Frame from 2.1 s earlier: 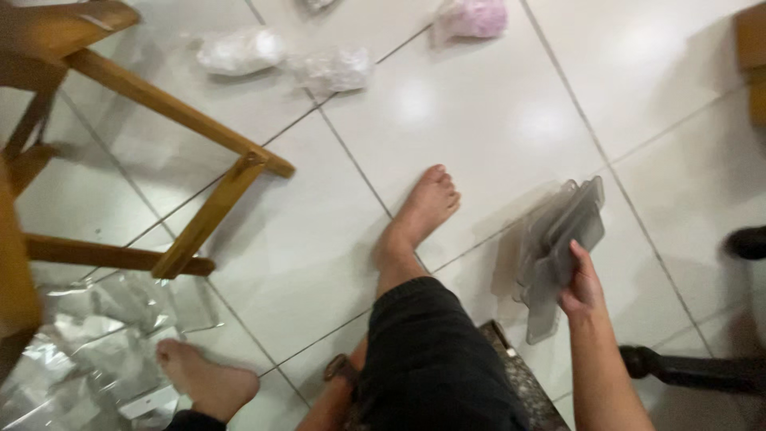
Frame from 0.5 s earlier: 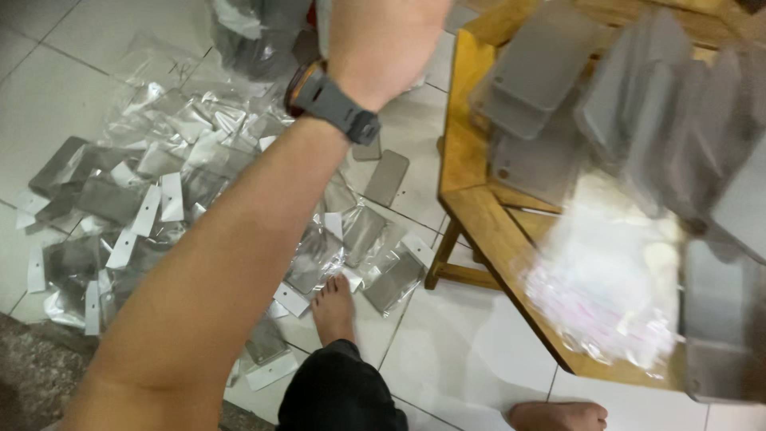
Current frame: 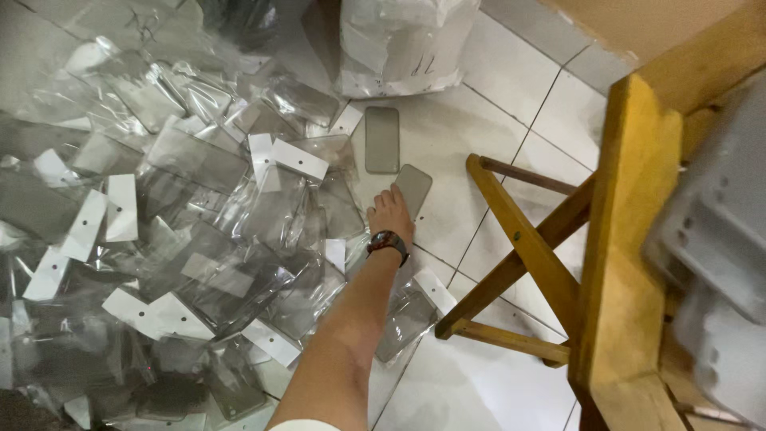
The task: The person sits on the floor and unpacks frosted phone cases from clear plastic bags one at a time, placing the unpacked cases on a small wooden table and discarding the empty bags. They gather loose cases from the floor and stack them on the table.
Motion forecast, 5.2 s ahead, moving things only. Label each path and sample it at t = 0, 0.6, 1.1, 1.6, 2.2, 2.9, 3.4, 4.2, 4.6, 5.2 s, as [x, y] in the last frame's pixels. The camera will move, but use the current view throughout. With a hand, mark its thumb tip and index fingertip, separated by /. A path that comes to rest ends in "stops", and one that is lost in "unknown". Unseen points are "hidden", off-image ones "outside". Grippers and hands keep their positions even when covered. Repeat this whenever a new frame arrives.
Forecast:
frosted gray phone case: [410, 190] [391, 143] [368, 234] [254, 267] [224, 310] [633, 356] [594, 326] stops
frosted gray phone case: [382, 139] [389, 141] [368, 233] [254, 257] [226, 294] [625, 346] hidden hidden hidden hidden
left hand: [419, 215]/[393, 176] [409, 170]/[381, 143] [378, 243]/[359, 238] [258, 288]/[264, 275] outside/[180, 352] unknown
right hand: [687, 101]/[703, 81] [460, 144]/[474, 116] [447, 347]/[438, 315] outside outside outside outside outside unknown

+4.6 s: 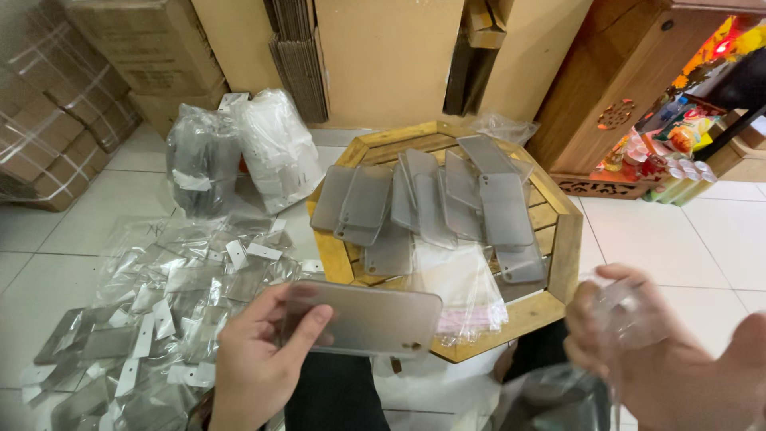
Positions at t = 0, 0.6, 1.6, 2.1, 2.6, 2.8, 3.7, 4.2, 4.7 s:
frosted gray phone case: [361, 318] [422, 303] outside outside outside outside outside [254, 389] hidden
clear plastic bag: [604, 347] [470, 407] outside outside [469, 427] outside outside [254, 389] hidden
clear plastic bag: hidden hidden hidden hidden hidden hidden [457, 293] [448, 297] [566, 396]
left hand: [321, 314]/[315, 290] [378, 297]/[374, 247] outside/[445, 403] [458, 408]/[462, 378] [380, 313]/[396, 317] [429, 400]/[449, 385] outside [232, 376]/[208, 344] [370, 272]/[359, 277]
right hand: [663, 320]/[597, 276] [507, 360]/[489, 331] [493, 369]/[454, 356] [477, 393]/[450, 377] [523, 381]/[483, 368] [547, 366]/[504, 351] outside [460, 305]/[456, 297] [737, 333]/[659, 360]

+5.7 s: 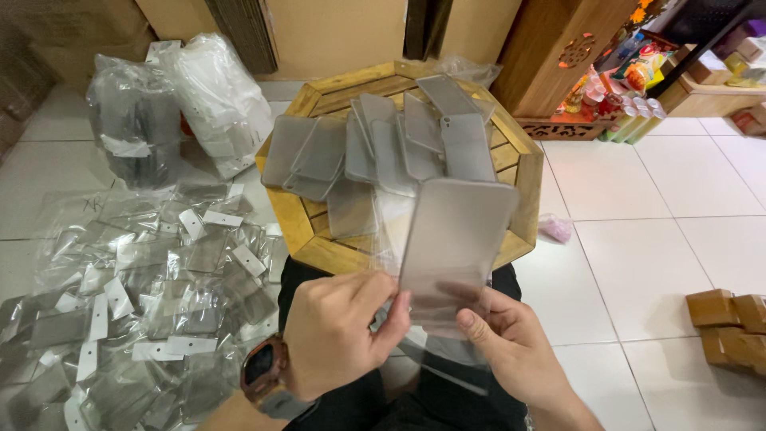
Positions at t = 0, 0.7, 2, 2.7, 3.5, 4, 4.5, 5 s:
frosted gray phone case: [455, 254] [438, 368] [421, 399] [413, 427] hidden hidden hidden hidden
clear plastic bag: [445, 347] [439, 363] [423, 394] [417, 428] [227, 374] hidden hidden hidden
frosted gray phone case: [351, 207] [351, 207] [351, 207] [351, 207] [351, 207] [345, 217] [299, 265] [391, 326]
clear plastic bag: hidden hidden hidden [416, 235] [413, 238] [526, 345] [442, 322] [411, 356]
left hand: [408, 291]/[383, 297] [436, 347]/[415, 331] [389, 348]/[415, 334] [367, 397]/[366, 394] [229, 308]/[230, 301] [330, 228]/[320, 235] [249, 246]/[251, 253] [405, 318]/[388, 297]
right hand: [460, 314]/[439, 292] [481, 296]/[441, 290] [463, 335]/[440, 318] [453, 422]/[442, 382] [450, 223]/[444, 220] [619, 297]/[597, 307] [472, 309]/[453, 295] [453, 337]/[433, 321]

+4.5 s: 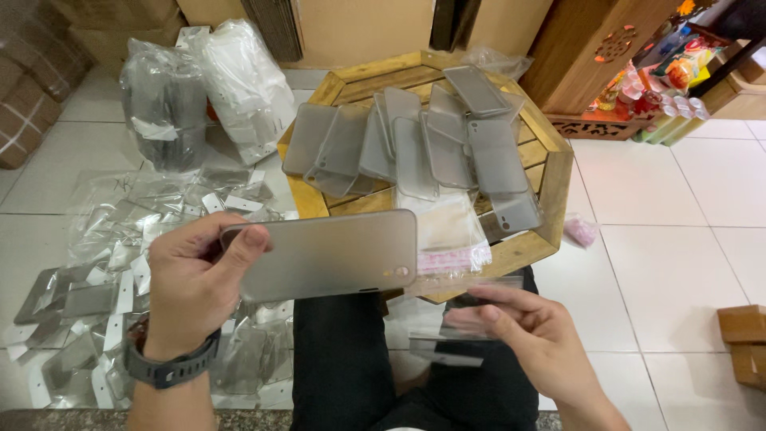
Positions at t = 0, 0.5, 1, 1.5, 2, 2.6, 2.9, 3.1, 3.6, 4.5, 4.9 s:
frosted gray phone case: [321, 255] [410, 322] [453, 355] [454, 366] [439, 393] outside [413, 410] [310, 386] hidden hidden hidden
clear plastic bag: [461, 321] [428, 354] [448, 354] [454, 364] [441, 377] [431, 423] [417, 404] [311, 378] [245, 336] hidden hidden
frosted gray phone case: [414, 156] [414, 156] [414, 156] [414, 156] [414, 156] [414, 156] [414, 156] [414, 156] [414, 156] [406, 254] [397, 254]
clear plastic bag: hidden hidden hidden hidden hidden hidden [436, 233] [436, 233] [436, 233] [516, 353] [498, 345]
left hand: [270, 233]/[272, 240] [425, 316]/[409, 293] [445, 361]/[425, 339] [448, 332]/[447, 310] [415, 350]/[425, 340] [375, 400]/[405, 400] [377, 373]/[376, 368] [288, 330]/[286, 329] [258, 286]/[258, 277] [428, 247]/[412, 242] [403, 208]/[399, 207]
right hand: [493, 310]/[473, 295] [472, 338]/[450, 319] [484, 309]/[447, 305] [457, 333]/[442, 331] [522, 299]/[480, 296] [476, 411]/[461, 404] [461, 386]/[448, 339] [458, 280]/[441, 255] [487, 227]/[484, 228] [569, 320]/[531, 312] [537, 317]/[509, 301]

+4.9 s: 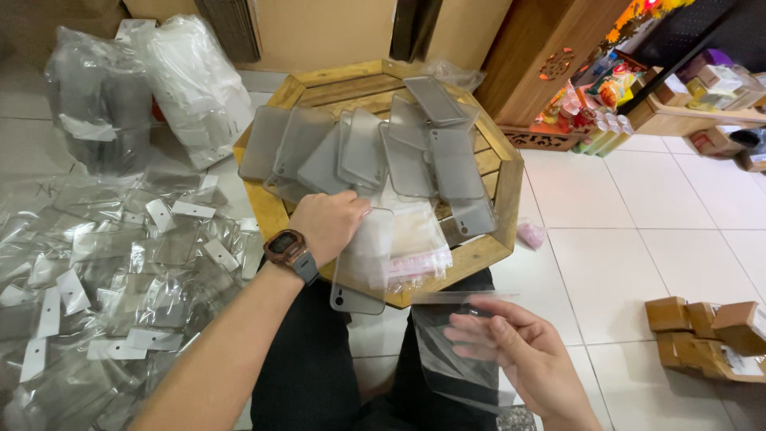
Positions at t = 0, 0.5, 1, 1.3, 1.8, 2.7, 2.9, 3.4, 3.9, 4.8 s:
frosted gray phone case: [363, 261] [432, 232] [437, 309] [435, 349] [435, 369] [417, 388] [401, 416] [394, 425] [207, 386] hidden
clear plastic bag: [461, 347] [454, 365] [436, 346] [427, 351] [429, 370] [414, 380] [401, 415] [398, 420] [200, 397] hidden
clear plastic bag: hidden hidden hidden hidden hidden hidden hidden [398, 238] [398, 238] [415, 238]
left hand: [366, 214]/[363, 214] [376, 186]/[364, 182] [387, 274]/[403, 254] [422, 325]/[418, 301] [420, 336]/[427, 304] [388, 340]/[409, 343] [365, 373]/[403, 359] [341, 387]/[351, 393] [172, 335]/[170, 324] [403, 296]/[391, 266]
right hand: [496, 318]/[470, 303] [479, 323]/[457, 304] [487, 323]/[451, 314] [483, 311]/[448, 298] [449, 321]/[420, 312] [459, 335]/[432, 317] [446, 366]/[424, 357] [432, 395]/[423, 365] [434, 273]/[420, 252] [468, 195]/[457, 203]

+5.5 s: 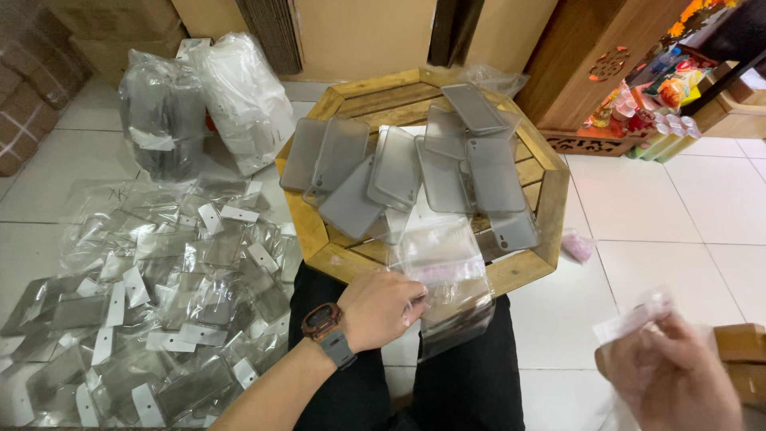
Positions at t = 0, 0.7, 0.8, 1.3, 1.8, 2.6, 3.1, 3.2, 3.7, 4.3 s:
frosted gray phone case: [340, 156] [338, 92] [393, 108] [494, 334] [607, 366] [592, 372] [534, 343] [523, 320] [482, 391] [475, 396]
clear plastic bag: [632, 353] [505, 373] [498, 378] [498, 384] [579, 404] outside [518, 405] [525, 386] [483, 385] [473, 399]
left hand: [424, 305]/[418, 301] [339, 74]/[328, 86] [385, 120]/[375, 128] [493, 348]/[495, 307] [531, 409]/[506, 367] outside [417, 267]/[446, 282] [424, 252]/[452, 262] [495, 366]/[481, 352] [479, 352]/[481, 337]
right hand: [659, 333]/[643, 321] [568, 344]/[534, 327] [545, 348]/[518, 325] [534, 370]/[511, 342] [607, 352]/[579, 347] [551, 353]/[536, 374] [568, 339]/[538, 325] [572, 339]/[542, 316] [550, 334]/[505, 313] [487, 360]/[468, 345]

